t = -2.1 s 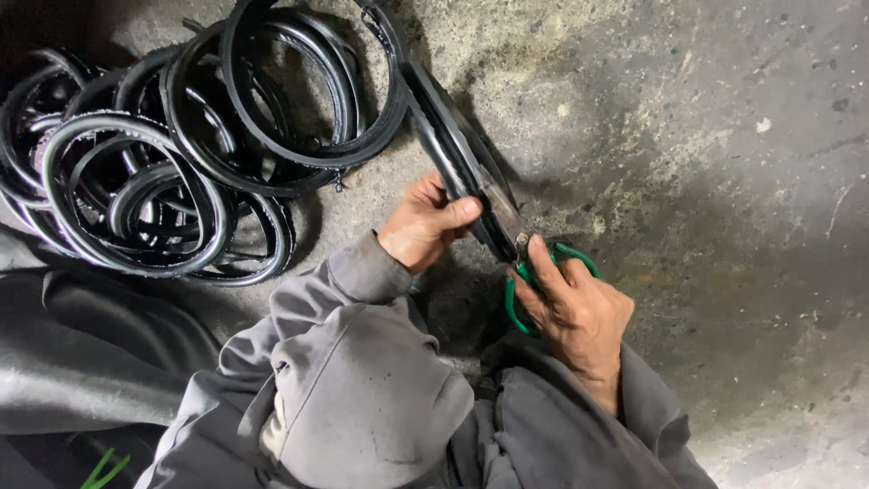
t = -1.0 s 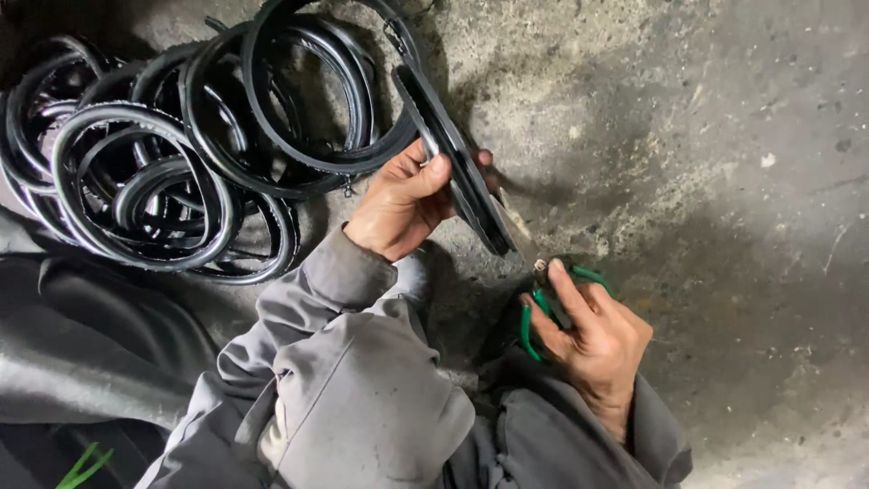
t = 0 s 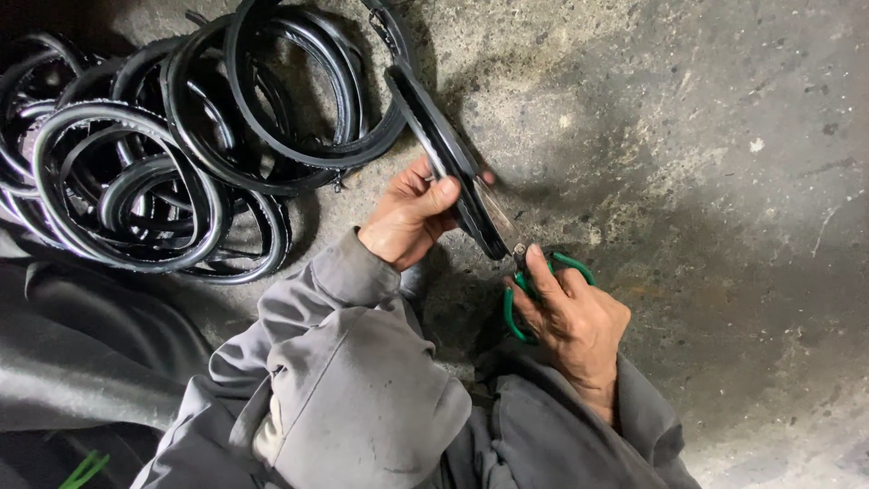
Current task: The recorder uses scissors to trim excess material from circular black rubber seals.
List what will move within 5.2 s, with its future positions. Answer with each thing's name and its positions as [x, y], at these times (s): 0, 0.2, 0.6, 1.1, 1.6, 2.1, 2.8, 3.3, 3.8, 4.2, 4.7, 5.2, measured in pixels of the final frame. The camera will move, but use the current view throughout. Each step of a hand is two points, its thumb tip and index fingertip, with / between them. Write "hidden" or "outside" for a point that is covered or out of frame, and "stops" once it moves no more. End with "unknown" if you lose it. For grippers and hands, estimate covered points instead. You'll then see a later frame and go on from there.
green-handled scissors: [521, 254] [522, 249] [523, 246] [547, 247] [527, 265] [526, 258] [527, 246] [527, 266] [524, 259] [522, 257] [526, 241] [535, 261]
black rubber ring seal: [447, 160] [453, 163] [462, 172] [463, 181] [446, 176] [448, 175] [465, 180] [444, 169] [449, 169] [449, 171] [471, 177] [446, 162]
left hand: [448, 180]/[468, 164] [462, 196]/[479, 179] [480, 222]/[491, 206] [442, 179]/[463, 163] [437, 181]/[460, 168] [451, 195]/[465, 179] [480, 243]/[487, 221] [439, 185]/[461, 170] [456, 200]/[468, 187] [460, 212]/[463, 201] [480, 250]/[490, 226] [440, 181]/[458, 159]
right hand: [512, 285]/[530, 248] [513, 283]/[531, 244] [513, 282]/[530, 244] [526, 281]/[554, 241] [522, 295]/[541, 254] [520, 291]/[537, 252] [518, 279]/[539, 237] [521, 295]/[543, 256] [519, 291]/[537, 252] [514, 291]/[531, 253] [515, 278]/[538, 236] [529, 289]/[560, 248]

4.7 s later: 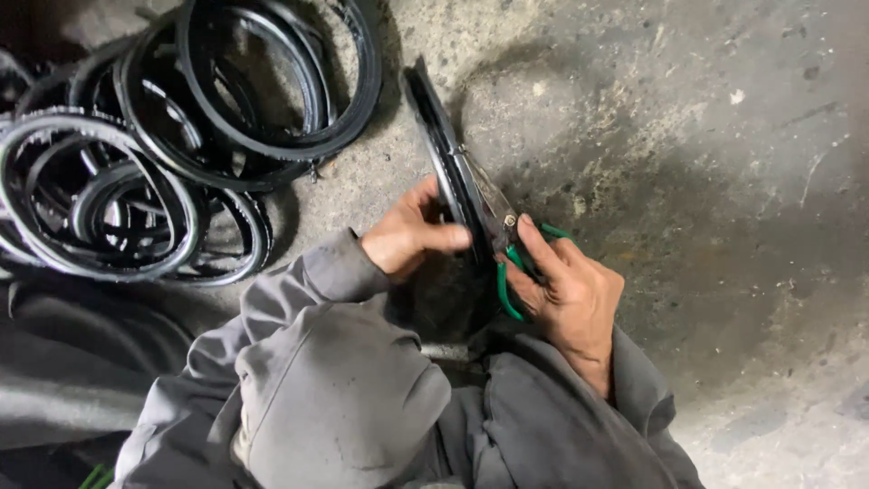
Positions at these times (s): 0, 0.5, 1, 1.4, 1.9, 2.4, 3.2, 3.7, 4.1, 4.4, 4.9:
green-handled scissors: [511, 224] [520, 244] [510, 243] [510, 238] [514, 241] [509, 241] [531, 225] [513, 243] [506, 242] [491, 252] [464, 233]
black rubber ring seal: [449, 163] [420, 150] [421, 153] [436, 155] [426, 150] [431, 155] [448, 159] [437, 157] [437, 165] [435, 155] [381, 162]
left hand: [465, 238]/[474, 212] [416, 169]/[432, 145] [423, 172]/[436, 151] [444, 194]/[450, 173] [425, 174]/[437, 149] [436, 187]/[447, 162] [468, 220]/[477, 191] [455, 201]/[456, 171] [455, 214]/[459, 177] [453, 208]/[457, 173] [379, 137]/[372, 128]
right hand: [503, 264]/[521, 219] [517, 273]/[544, 229] [507, 276]/[523, 234] [505, 270]/[519, 232] [511, 274]/[529, 228] [503, 276]/[519, 233] [512, 255]/[540, 210] [508, 277]/[527, 233] [507, 279]/[529, 229] [500, 287]/[490, 248] [475, 287]/[458, 266]

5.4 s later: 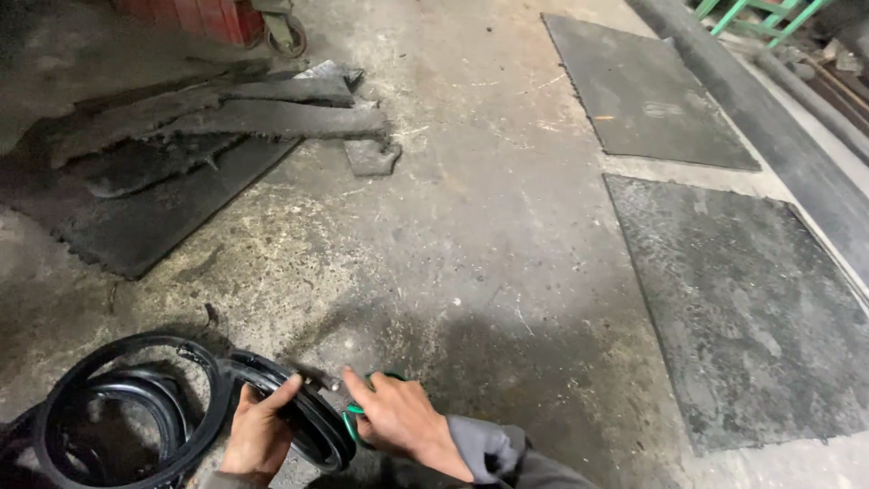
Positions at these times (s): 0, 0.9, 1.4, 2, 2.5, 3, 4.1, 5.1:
green-handled scissors: [342, 391] [395, 418] [392, 418] [389, 415] [392, 407] [394, 421] stops
black rubber ring seal: [293, 407] [301, 369] [312, 371] [328, 376] [332, 379] [314, 379] [328, 382] [329, 383]
left hand: [287, 381]/[279, 373] [288, 388]/[304, 364] [315, 391]/[329, 374] [346, 409]/[354, 396] [319, 397]/[329, 381] [294, 382]/[308, 362] [323, 393]/[333, 375] [330, 396]/[339, 382]
right hand: [362, 412]/[341, 373] [410, 449]/[399, 408] [408, 448]/[397, 408] [401, 449]/[394, 406] [403, 439]/[399, 397] [409, 450]/[400, 407] stops

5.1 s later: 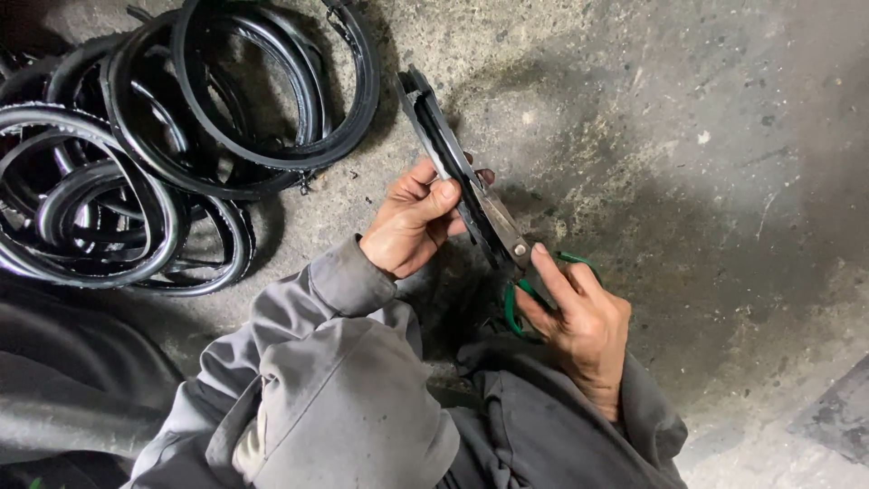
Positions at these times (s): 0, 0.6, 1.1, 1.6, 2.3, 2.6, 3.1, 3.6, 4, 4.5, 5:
green-handled scissors: [520, 251] [531, 237] [525, 254] [523, 252] [543, 246] [536, 250] [514, 253] [510, 249] [525, 259] [524, 261] [521, 250]
black rubber ring seal: [452, 166] [472, 176] [461, 168] [464, 177] [474, 197] [444, 142] [440, 159] [447, 169] [444, 165] [447, 167] [464, 184]
left hand: [450, 185]/[465, 169] [480, 218]/[492, 197] [465, 200]/[478, 181] [481, 231]/[491, 214] [450, 183]/[467, 167] [416, 143]/[437, 128] [422, 158]/[442, 143] [438, 177]/[452, 159] [443, 183]/[454, 161] [467, 210]/[470, 185] [490, 264]/[498, 244]
right hand: [520, 291]/[537, 248] [523, 278]/[548, 234] [523, 294]/[542, 250] [517, 292]/[538, 247] [530, 281]/[561, 241] [532, 287]/[560, 243] [515, 292]/[531, 248] [510, 287]/[528, 244] [526, 297]/[549, 253] [522, 300]/[542, 255] [518, 289]/[539, 245]

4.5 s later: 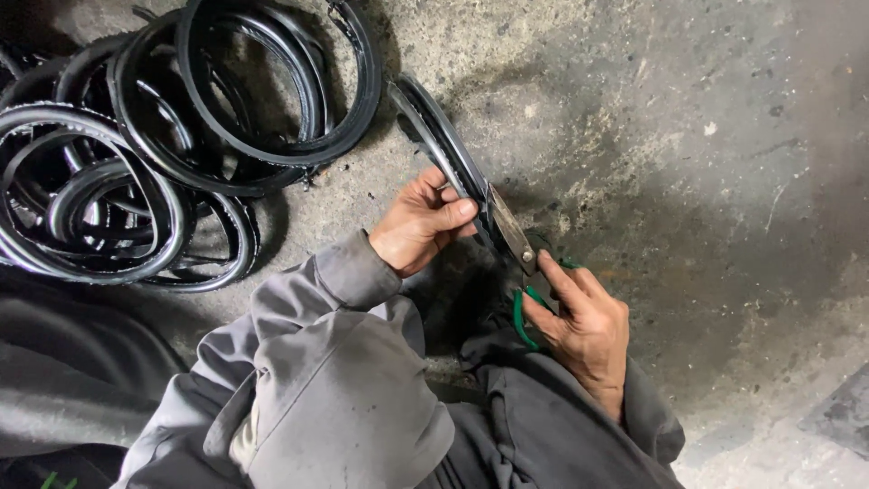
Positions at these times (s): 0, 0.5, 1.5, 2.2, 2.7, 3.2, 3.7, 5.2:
green-handled scissors: [527, 257] [524, 246] [525, 252] [521, 258] [507, 244] [499, 240] [507, 230] [509, 245]
black rubber ring seal: [449, 163] [467, 181] [456, 169] [417, 148] [400, 143] [414, 149] [418, 153] [413, 222]
left hand: [469, 206]/[473, 182] [493, 261]/[502, 241] [463, 215]/[479, 178] [430, 186]/[451, 152] [413, 179]/[434, 140] [432, 198]/[451, 167] [441, 214]/[455, 186] [378, 207]/[380, 203]
right hand: [525, 296]/[545, 251] [520, 286]/[542, 241] [530, 285]/[547, 242] [521, 293]/[538, 250] [508, 280]/[522, 238] [503, 276]/[514, 233] [502, 268]/[521, 221] [509, 263]/[511, 221]

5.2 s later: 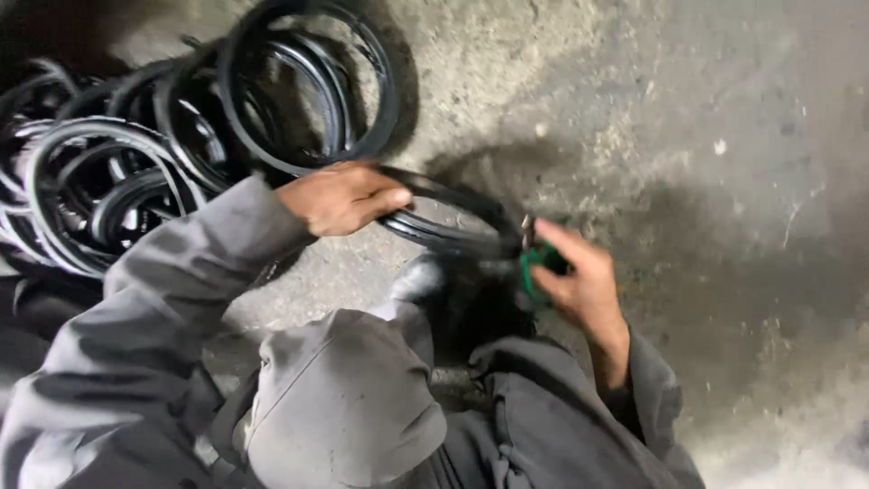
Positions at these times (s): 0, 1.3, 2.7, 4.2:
green-handled scissors: [532, 244] [517, 235] [516, 232] [529, 228]
black rubber ring seal: [441, 212] [428, 130] [438, 130] [454, 133]
left hand: [410, 193]/[411, 192] [411, 142]/[446, 112] [424, 144]/[461, 117] [450, 158]/[477, 133]

